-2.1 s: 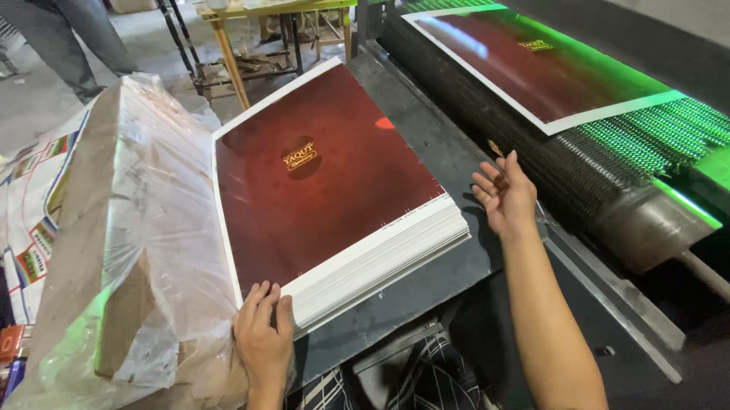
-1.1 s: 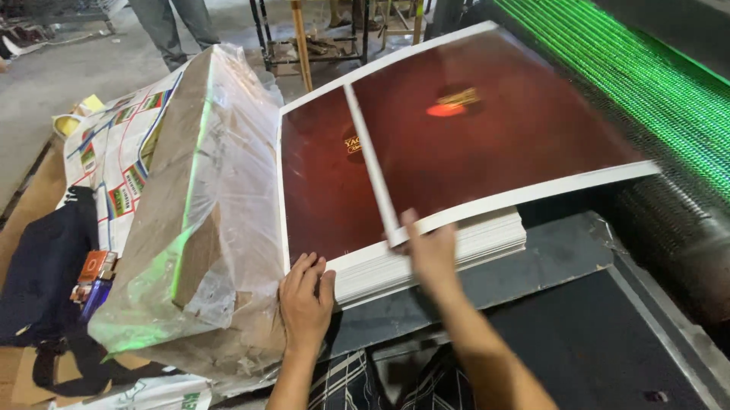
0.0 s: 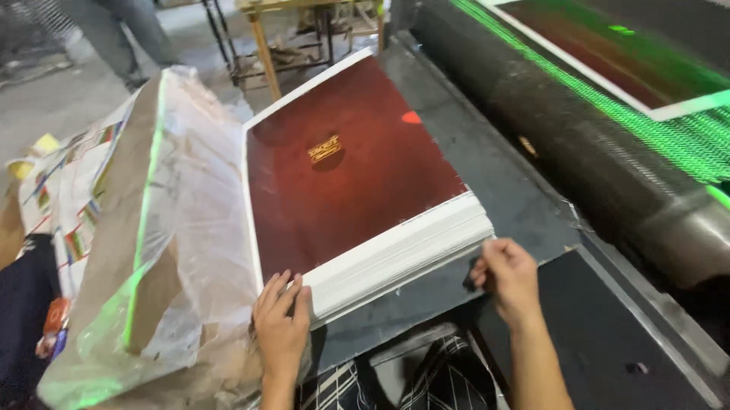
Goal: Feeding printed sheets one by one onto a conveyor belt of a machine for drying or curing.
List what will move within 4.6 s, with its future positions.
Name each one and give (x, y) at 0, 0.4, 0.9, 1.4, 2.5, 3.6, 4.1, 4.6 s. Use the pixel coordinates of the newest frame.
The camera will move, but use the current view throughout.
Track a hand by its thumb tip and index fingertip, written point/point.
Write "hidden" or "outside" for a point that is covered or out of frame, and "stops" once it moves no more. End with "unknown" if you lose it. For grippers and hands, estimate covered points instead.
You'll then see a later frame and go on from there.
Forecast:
glossy dark red printed sheet: (622, 43) (622, 43) (544, 55) (428, 114) (320, 180) (320, 180) hidden hidden
glossy dark red printed sheet: hidden hidden hidden hidden (434, 30) (482, 81) (349, 167) (349, 167)
left hand: (305, 289)/(298, 276) (305, 287)/(296, 277) (304, 289)/(296, 279) (304, 296)/(293, 284) (306, 304)/(293, 294) (309, 296)/(298, 288) (310, 300)/(298, 285) (312, 290)/(304, 280)
right hand: (482, 246)/(479, 251) (529, 185)/(522, 187) (540, 136)/(522, 139) (416, 191)/(410, 203) (418, 312)/(422, 311) (444, 171)/(469, 150) (341, 332)/(343, 337) (409, 310)/(409, 307)

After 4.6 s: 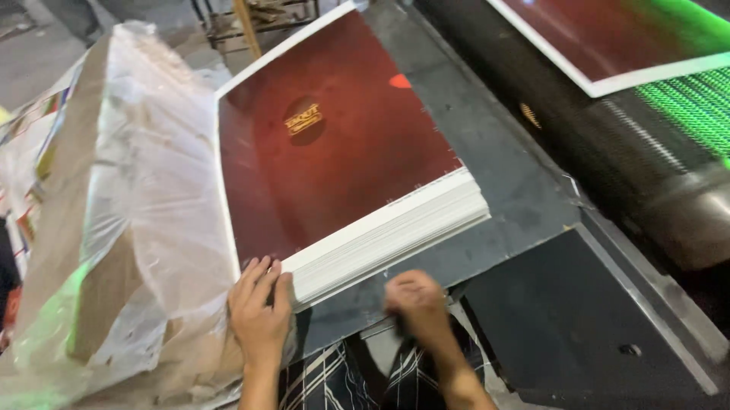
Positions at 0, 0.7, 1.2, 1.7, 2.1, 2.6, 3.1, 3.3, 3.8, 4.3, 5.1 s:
glossy dark red printed sheet: (616, 28) (518, 24) (322, 151) (324, 137) (324, 137) (324, 137) (324, 137) (324, 137) hidden hidden hidden
glossy dark red printed sheet: hidden hidden outside outside outside (540, 7) (406, 115) (351, 136) (323, 141) stops
glossy dark red printed sheet: hidden hidden hidden hidden hidden hidden hidden outside outside outside (539, 27)
left hand: (285, 275)/(276, 264) (284, 276)/(274, 266) (294, 296)/(262, 274) (282, 283)/(269, 270) (283, 276)/(274, 263) (289, 272)/(278, 262) (289, 278)/(273, 262) (304, 290)/(275, 264) (290, 276)/(272, 260) stops
right hand: (389, 291)/(389, 288) (498, 111)/(495, 105) (324, 329)/(332, 332) (353, 318)/(351, 312) (470, 246)/(464, 245) (541, 113)/(521, 117) (340, 244)/(341, 250) (344, 306)/(351, 318) (361, 311)/(362, 304) (501, 246)/(494, 243) (490, 121)/(491, 116)

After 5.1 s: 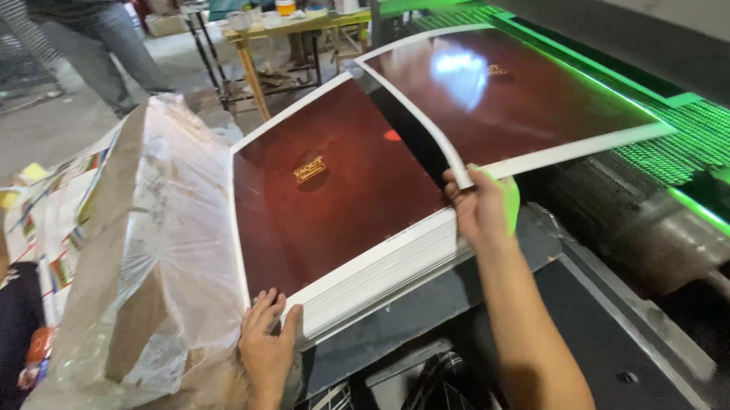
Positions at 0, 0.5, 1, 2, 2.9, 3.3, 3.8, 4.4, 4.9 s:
glossy dark red printed sheet: (504, 93) (362, 179) (323, 187) (323, 187) (323, 187) hidden hidden hidden hidden
glossy dark red printed sheet: hidden (561, 63) (561, 63) (485, 108) (339, 181) (329, 188) stops
glossy dark red printed sheet: hidden hidden hidden hidden (463, 49) (463, 49) (463, 49) (487, 98) (369, 177)
left hand: (297, 308)/(283, 298) (294, 322)/(260, 296) (293, 314)/(284, 304) (290, 315)/(279, 308) (298, 325)/(284, 303) (295, 314)/(285, 304) (296, 308)/(286, 298) (298, 311)/(287, 302) (291, 327)/(273, 309)
right hand: (472, 168)/(473, 164) (323, 336)/(325, 336) (439, 291)/(440, 290) (448, 180)/(454, 176) (443, 298)/(439, 288) (460, 291)/(462, 277) (505, 245)/(504, 238) (469, 180)/(477, 166) (322, 314)/(332, 301)

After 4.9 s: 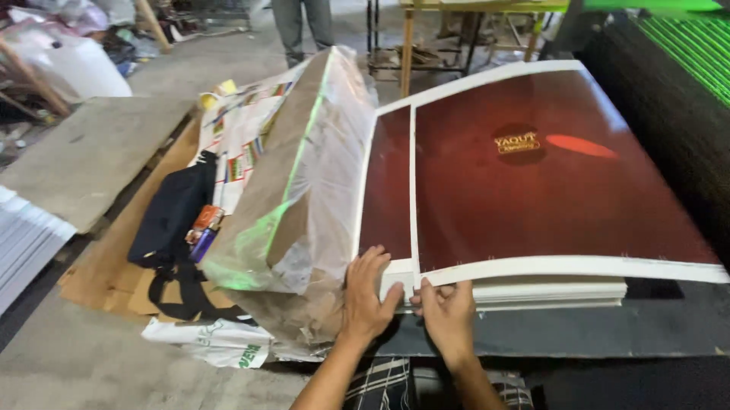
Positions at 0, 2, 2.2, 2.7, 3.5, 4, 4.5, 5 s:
glossy dark red printed sheet: (536, 169) (462, 182) stops
right hand: (425, 282)/(437, 275) (652, 250)/(654, 254) (616, 249)/(617, 243) (632, 281)/(618, 277) (628, 273)/(623, 278) (626, 284)/(621, 286) (642, 292)/(636, 295) (633, 285)/(628, 287)

